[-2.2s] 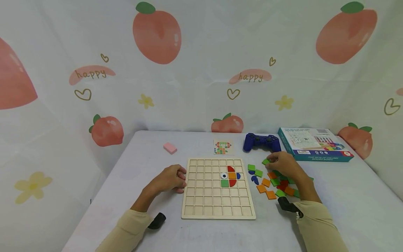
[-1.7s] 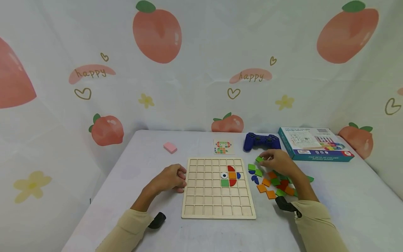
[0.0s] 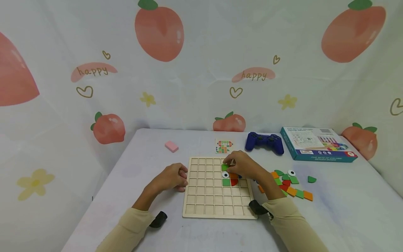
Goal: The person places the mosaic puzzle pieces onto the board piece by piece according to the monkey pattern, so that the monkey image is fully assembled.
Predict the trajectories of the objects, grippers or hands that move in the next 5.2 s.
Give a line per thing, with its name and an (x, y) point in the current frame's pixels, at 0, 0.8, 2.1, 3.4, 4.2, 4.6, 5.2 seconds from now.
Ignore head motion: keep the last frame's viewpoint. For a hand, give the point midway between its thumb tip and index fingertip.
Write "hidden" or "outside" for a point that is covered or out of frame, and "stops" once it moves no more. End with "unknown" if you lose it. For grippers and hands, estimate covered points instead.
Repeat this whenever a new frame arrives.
green square tile: (253, 166) (253, 166) (253, 166) (242, 162) (223, 166) (217, 166) (216, 167)
right hand: (223, 168) (235, 160) (251, 164) (240, 163) (220, 167) (214, 168) (214, 169)

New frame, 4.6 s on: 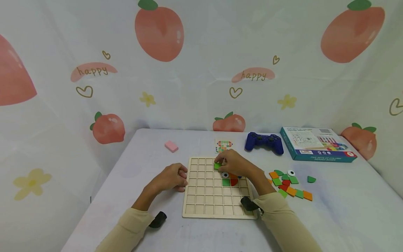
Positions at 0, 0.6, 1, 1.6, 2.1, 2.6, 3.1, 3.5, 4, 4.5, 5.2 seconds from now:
green square tile: (261, 173) (261, 173) hidden hidden hidden (260, 172) (261, 171) (255, 169) (238, 166) (222, 167) (209, 167)
right hand: (214, 168) (213, 169) (216, 168) (237, 169) (253, 172) (258, 173) (260, 174) (253, 172) (236, 167) (221, 168) (207, 169)

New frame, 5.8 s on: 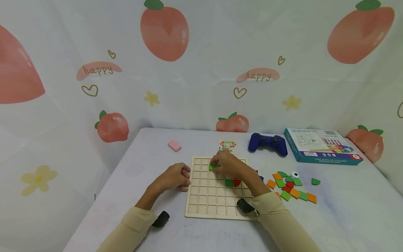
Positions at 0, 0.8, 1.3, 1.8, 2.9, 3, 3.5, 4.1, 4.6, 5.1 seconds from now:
red quarter-circle tile: (290, 185) (290, 185) (290, 185) (290, 185) (290, 185) (290, 185) (290, 184) (290, 185) (288, 181) (267, 174)
right hand: (211, 169) (219, 164) (243, 169) (267, 177) (290, 185) (290, 184) (290, 184) (290, 186) (287, 185) (265, 177)

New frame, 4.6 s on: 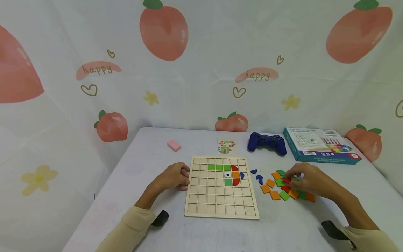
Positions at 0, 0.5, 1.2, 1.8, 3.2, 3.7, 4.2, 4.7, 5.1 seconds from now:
red quarter-circle tile: (286, 181) (266, 173) (230, 168) (210, 167) (204, 167) stops
right hand: (286, 184) (264, 176) (229, 170) (208, 169) (205, 168) (225, 168) (248, 168) (264, 169) (269, 173)

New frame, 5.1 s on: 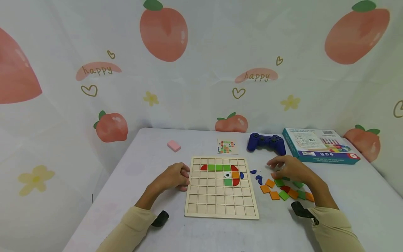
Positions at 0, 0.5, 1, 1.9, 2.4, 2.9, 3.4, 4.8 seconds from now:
orange square tile: (275, 175) (272, 173) (271, 171) (250, 170) (231, 170) (211, 171) (204, 173) (203, 174)
right hand: (268, 173) (269, 174) (270, 174) (248, 172) (228, 173) (208, 174) (202, 175) (222, 171)

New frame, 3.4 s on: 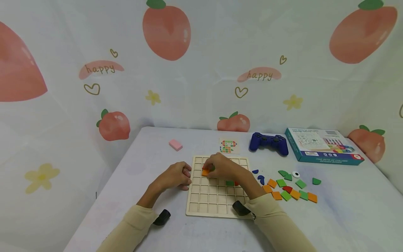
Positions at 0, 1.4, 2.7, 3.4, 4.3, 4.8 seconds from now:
blue semicircle tile: (255, 172) hidden (255, 169) (258, 168) (240, 166) (224, 170)
right hand: (203, 175) (224, 170) (253, 170) (257, 171) (239, 167) (223, 172)

